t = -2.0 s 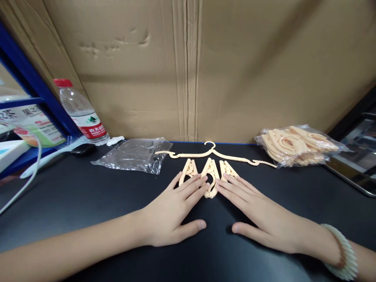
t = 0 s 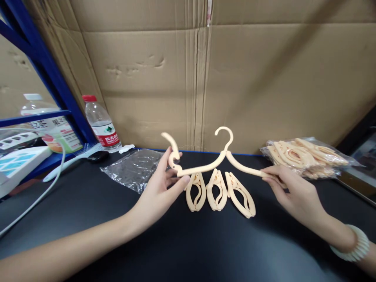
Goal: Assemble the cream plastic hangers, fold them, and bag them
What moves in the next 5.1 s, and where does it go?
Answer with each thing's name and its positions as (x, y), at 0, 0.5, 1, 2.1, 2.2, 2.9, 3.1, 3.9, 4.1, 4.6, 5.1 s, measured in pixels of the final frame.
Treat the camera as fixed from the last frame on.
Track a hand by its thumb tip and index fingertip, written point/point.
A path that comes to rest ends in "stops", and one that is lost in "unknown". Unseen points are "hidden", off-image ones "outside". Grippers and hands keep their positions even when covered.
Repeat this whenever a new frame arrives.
cream folding plastic hanger: (225, 154) (215, 169) (219, 172) (219, 168) (219, 168) (225, 175) (231, 183) (228, 213) (227, 211) (231, 226) (253, 188)
left hand: (188, 175)/(177, 149) (194, 184)/(198, 178) (195, 187)/(199, 181) (194, 187)/(197, 183) (194, 186)/(197, 181) (199, 188)/(193, 179) (202, 191)/(195, 187) (215, 206)/(203, 206) (218, 209)/(207, 210) (224, 217)/(212, 218) (208, 209)/(212, 198)
right hand: (265, 178)/(262, 176) (263, 183)/(251, 176) (277, 180)/(258, 174) (263, 184)/(255, 180) (262, 185)/(257, 183) (275, 168)/(270, 167) (281, 168)/(272, 168) (250, 227)/(235, 217) (249, 229)/(230, 206) (247, 262)/(226, 221) (260, 195)/(246, 180)

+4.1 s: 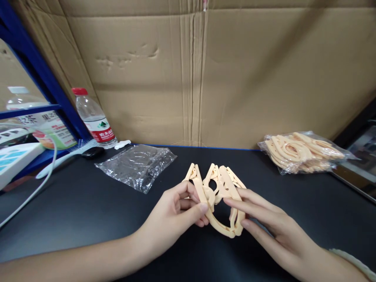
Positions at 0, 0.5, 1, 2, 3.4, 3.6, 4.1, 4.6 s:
cream folding plastic hanger: (221, 205) (224, 220) (249, 182) (257, 186) (245, 159) (243, 161) stops
cream folding plastic hanger: (236, 182) (236, 182) (236, 182) (236, 182) (228, 159) stops
cream folding plastic hanger: (212, 180) (212, 180) (212, 180) (212, 180) (212, 156) stops
cream folding plastic hanger: (190, 175) (190, 175) (190, 175) (194, 175) (197, 158) stops
clear plastic bag: (137, 166) (137, 166) (137, 166) (137, 166) (137, 166) (130, 163) (139, 165) (169, 183)
left hand: (213, 203)/(202, 205) (219, 211)/(207, 212) (204, 204)/(208, 193) (199, 213)/(214, 194) (192, 184)/(203, 166) (160, 175)/(165, 153) (152, 176)/(163, 167) (173, 204)/(186, 189)
right hand: (244, 222)/(225, 201) (241, 254)/(220, 215) (256, 188)/(242, 174) (253, 182)/(247, 179) (232, 184)/(228, 180) (233, 185)/(229, 183) (233, 191)/(229, 193) (231, 195)/(224, 174)

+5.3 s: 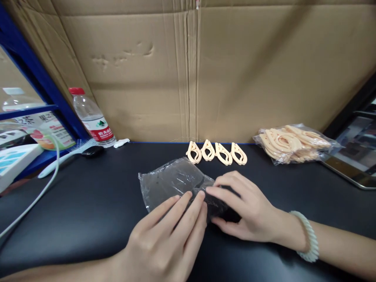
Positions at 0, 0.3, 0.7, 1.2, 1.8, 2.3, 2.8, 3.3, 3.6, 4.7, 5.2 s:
cream folding plastic hanger: (238, 154) (238, 154) (238, 154) (238, 154) (238, 154) (238, 155) (249, 174) (250, 181) (247, 190) (240, 205) (242, 202)
clear plastic bag: (179, 186) (178, 187) (176, 191) (187, 189) (200, 177) (201, 176) (200, 172) stops
left hand: (194, 230)/(209, 213) (204, 237)/(213, 218) (196, 240)/(202, 230) (188, 238)/(195, 237) (183, 208)/(190, 213) (186, 212)/(190, 201) (180, 205)/(191, 205) (181, 206)/(187, 197) (186, 200)/(192, 202) (180, 191)/(196, 181) (173, 188)/(193, 190)
right hand: (217, 213)/(208, 192) (223, 203)/(214, 204) (223, 201)/(213, 199) (235, 189)/(221, 189) (242, 182)/(229, 175) (247, 151)/(226, 147) (263, 181)/(251, 170) (280, 198)/(262, 186) (278, 202)/(259, 192) (260, 194)/(250, 193) (269, 208)/(260, 199)

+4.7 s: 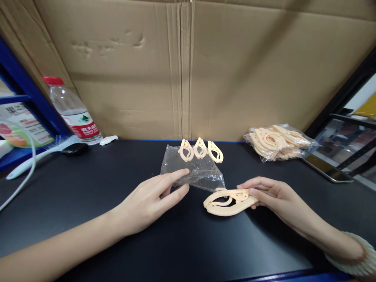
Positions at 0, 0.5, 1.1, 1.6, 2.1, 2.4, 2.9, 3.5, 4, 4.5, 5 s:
cream folding plastic hanger: (230, 201) (232, 198) (209, 200) (172, 174) (163, 176) (159, 175) (157, 176) stops
cream folding plastic hanger: (216, 153) (216, 153) (216, 153) (216, 153) (216, 153) (216, 153) (216, 153) (216, 156) (230, 189) (216, 208) (194, 240)
clear plastic bag: (192, 168) (192, 169) (200, 170) (201, 173) (189, 174) (186, 173) (184, 177) (184, 191) (183, 188) stops
left hand: (171, 190)/(188, 179) (164, 187)/(185, 189) (167, 192)/(190, 176) (170, 200)/(192, 183) (173, 207)/(197, 192) (171, 211)/(199, 195) (164, 210)/(190, 199) (157, 207)/(164, 206) (157, 213)/(167, 210) (158, 210)/(166, 209) (156, 207)/(164, 204)
right hand: (248, 190)/(240, 190) (257, 203)/(249, 195) (265, 264)/(228, 240) (192, 208)/(181, 198) (183, 197)/(178, 197) (179, 209)/(165, 193) (199, 230)/(196, 218) (227, 150)/(212, 145) (254, 225)/(234, 202) unknown

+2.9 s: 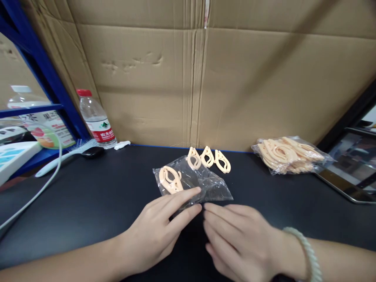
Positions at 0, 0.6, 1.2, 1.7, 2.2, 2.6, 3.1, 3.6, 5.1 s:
cream folding plastic hanger: (222, 162) (224, 165) (238, 200) (225, 219) (204, 249) (180, 196) (172, 181) (169, 180) (169, 180)
cream folding plastic hanger: (207, 157) (207, 157) (207, 157) (207, 157) (207, 157) (207, 157) (207, 157) (207, 157) (238, 171)
clear plastic bag: (194, 184) (194, 198) (193, 196) (195, 194) (194, 194) (191, 189) (189, 187) (188, 191) (191, 195)
left hand: (175, 216)/(200, 207) (168, 213)/(174, 212) (168, 218)/(177, 217) (169, 215)/(176, 215) (167, 212)/(175, 210) (166, 206)/(173, 206) (164, 207)/(175, 204) (164, 209)/(173, 206) (170, 210)/(177, 205)
right hand: (210, 239)/(206, 227) (235, 159)/(221, 154) (265, 241)/(244, 215) unknown

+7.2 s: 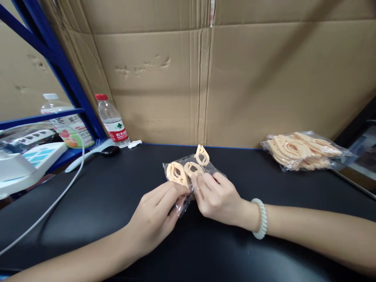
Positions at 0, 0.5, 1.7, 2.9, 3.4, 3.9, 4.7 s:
cream folding plastic hanger: (202, 156) (202, 156) (202, 155) (239, 202) (228, 216) (213, 236) (191, 172)
clear plastic bag: (194, 178) (192, 177) (197, 184) (194, 180) (197, 181) (195, 180) (186, 175)
right hand: (197, 185)/(194, 178) (204, 181)/(204, 180) (210, 153)/(196, 151) (266, 244)/(245, 226) unknown

